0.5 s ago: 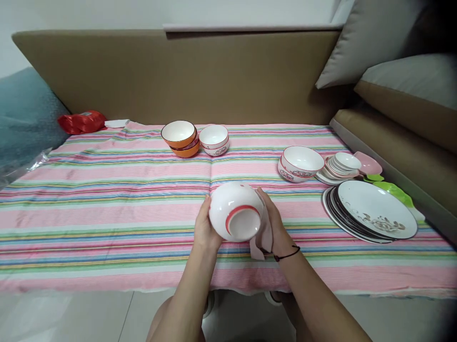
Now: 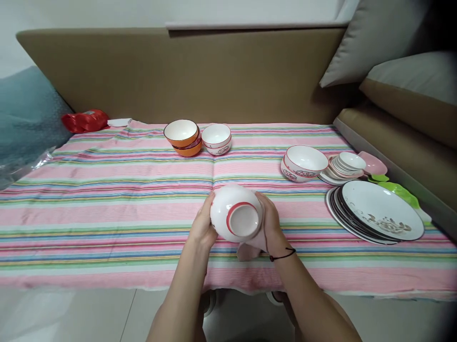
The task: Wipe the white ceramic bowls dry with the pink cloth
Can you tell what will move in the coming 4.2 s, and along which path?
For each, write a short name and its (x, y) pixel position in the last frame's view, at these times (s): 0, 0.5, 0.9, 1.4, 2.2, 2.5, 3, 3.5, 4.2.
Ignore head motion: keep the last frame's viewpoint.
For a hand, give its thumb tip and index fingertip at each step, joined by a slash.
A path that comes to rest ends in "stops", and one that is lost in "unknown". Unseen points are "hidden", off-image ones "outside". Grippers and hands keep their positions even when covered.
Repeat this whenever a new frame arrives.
white ceramic bowl with red foot ring: (236, 213) (224, 220) (221, 222) (225, 216) (237, 218) (236, 212) (240, 214) (244, 212) (242, 211)
pink cloth: (256, 243) (247, 248) (253, 228) (238, 229) (252, 232) (243, 225) (246, 225) (249, 226) (245, 230)
left hand: (215, 190)/(224, 193) (212, 196)/(216, 202) (212, 196)/(217, 197) (221, 198)/(222, 203) (237, 201)/(234, 216) (228, 193)/(232, 204) (228, 189)/(240, 197) (244, 197)/(236, 210) (235, 189)/(239, 204)
right hand: (255, 192)/(248, 200) (235, 197)/(221, 190) (218, 216)/(206, 200) (237, 199)/(230, 196) (254, 198)/(245, 188) (237, 211)/(232, 194) (243, 207)/(239, 189) (258, 193)/(247, 187) (239, 201)/(237, 184)

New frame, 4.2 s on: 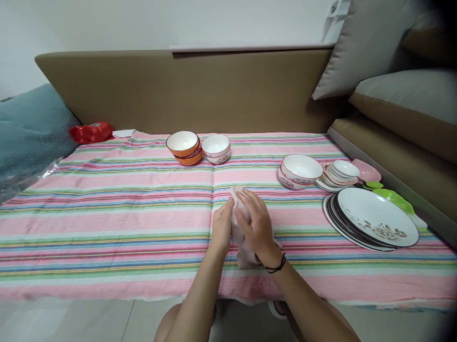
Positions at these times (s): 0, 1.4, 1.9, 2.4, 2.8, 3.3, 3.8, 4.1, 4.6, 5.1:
pink cloth: (245, 237) (248, 235) (244, 237) (243, 237) (249, 239) (257, 241) (266, 243) (258, 229) (249, 224) (246, 236)
left hand: (234, 197)/(239, 212) (236, 199)/(244, 215) (233, 198)/(241, 214) (230, 199)/(237, 205) (230, 200)/(233, 212) (219, 195)/(233, 192) (225, 197)/(236, 202) (220, 199)/(239, 194) (221, 199)/(237, 193) (242, 207)/(245, 216)
right hand: (239, 209)/(236, 192) (247, 199)/(244, 190) (242, 208)/(238, 193) (230, 218)/(227, 199) unknown

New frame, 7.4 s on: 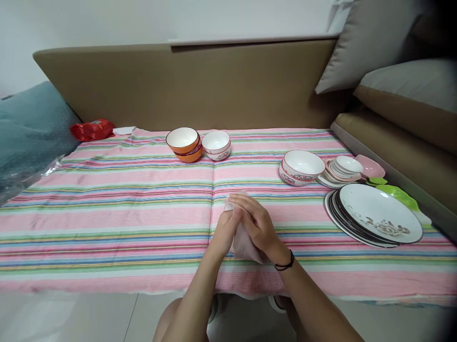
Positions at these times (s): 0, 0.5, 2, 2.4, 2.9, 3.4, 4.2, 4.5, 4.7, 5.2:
white ceramic bowl with red foot ring: (239, 220) (239, 226) (238, 219) (238, 219) (238, 218) (239, 217) (239, 215) (237, 210) (237, 209) (238, 216)
pink cloth: (245, 238) (253, 237) (239, 232) (239, 232) (245, 236) (238, 228) (251, 229) (246, 225) (241, 223) (241, 225)
left hand: (246, 207)/(249, 221) (261, 220)/(251, 232) (232, 201)/(229, 225) (223, 198)/(236, 222) (242, 211)/(234, 231) unknown
right hand: (239, 211)/(227, 200) (242, 201)/(233, 202) (235, 212)/(229, 194) (233, 214)/(231, 193) (243, 199)/(236, 192) (227, 220)/(219, 200) (250, 196)/(240, 193) (247, 197)/(240, 186) (243, 203)/(236, 187) (239, 204)/(232, 189)

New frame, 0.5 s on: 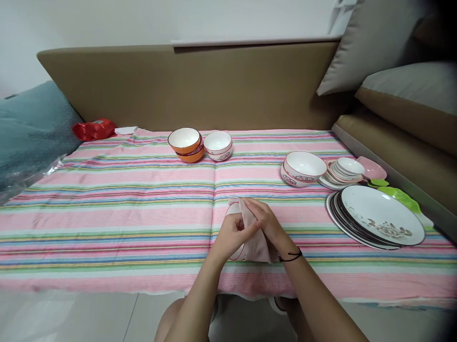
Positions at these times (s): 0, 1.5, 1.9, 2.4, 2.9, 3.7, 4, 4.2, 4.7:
white ceramic bowl with red foot ring: (241, 226) (240, 219) (241, 219) (241, 218) (241, 217) (241, 216) (239, 210) (239, 210) (240, 216)
pink cloth: (255, 237) (242, 232) (242, 233) (247, 236) (241, 228) (254, 229) (248, 225) (243, 223) (244, 226)
left hand: (264, 221)/(253, 233) (235, 201)/(231, 225) (226, 199)/(239, 223) (245, 211)/(237, 232) unknown
right hand: (245, 202)/(236, 202) (238, 213)/(232, 194) (236, 214)/(233, 193) (246, 199)/(238, 193) (230, 220)/(221, 200) (253, 196)/(242, 193) (249, 198)/(242, 187) (246, 203)/(238, 187) (241, 204)/(235, 189)

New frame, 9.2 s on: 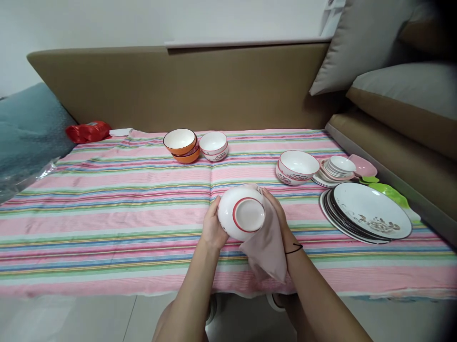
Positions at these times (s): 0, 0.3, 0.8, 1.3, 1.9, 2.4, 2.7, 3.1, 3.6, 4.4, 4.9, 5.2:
white ceramic bowl with red foot ring: (241, 212) (240, 218) (232, 202) (243, 221) (240, 229) (237, 222) (238, 216) (237, 217) (239, 217) (251, 205) (242, 213) (248, 206)
pink cloth: (263, 243) (270, 245) (256, 243) (257, 245) (259, 247) (256, 253) (253, 241) (249, 244) (249, 249) (259, 234) (249, 242) (254, 235)
left hand: (221, 196)/(234, 194) (223, 195)/(235, 199) (212, 192)/(223, 187) (232, 196)/(235, 210) (242, 203)/(233, 223) (224, 191)/(233, 208) (221, 189)/(229, 213) (223, 191)/(233, 208) (226, 192)/(238, 200) (246, 208)/(246, 217) (238, 204)/(239, 213) (243, 210)/(240, 220)

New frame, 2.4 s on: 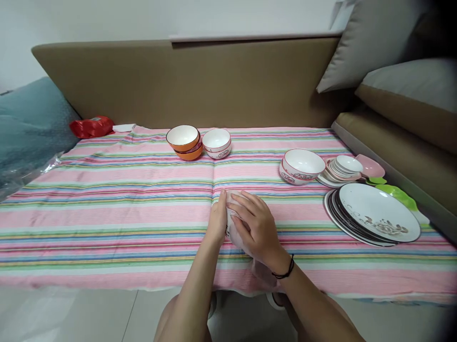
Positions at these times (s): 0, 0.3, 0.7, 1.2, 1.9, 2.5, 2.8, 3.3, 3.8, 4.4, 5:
white ceramic bowl with red foot ring: (240, 220) (240, 215) (239, 216) (241, 216) (254, 204) (244, 211) (252, 205) (248, 207) (243, 208) (248, 206) (241, 212)
pink cloth: (258, 253) (255, 240) (251, 243) (251, 248) (261, 233) (251, 241) (257, 234) (255, 235) (250, 235) (255, 233) (248, 239)
left hand: (227, 189)/(236, 206) (224, 187)/(232, 211) (226, 189)/(235, 206) (229, 190)/(241, 198) (249, 206)/(249, 215) (241, 202)/(242, 211) (246, 209)/(243, 218) (242, 203)/(238, 215) (237, 201)/(234, 213) (241, 200)/(236, 214) (234, 200)/(230, 214)
right hand: (237, 216)/(227, 204) (252, 197)/(244, 190) (240, 206)/(234, 197) (235, 214)/(228, 202) (271, 186)/(263, 192) (242, 208)/(236, 194) (262, 190)/(255, 181) (251, 199)/(246, 183) (248, 196)/(247, 183) (262, 188)/(252, 184) (242, 205)/(232, 193)

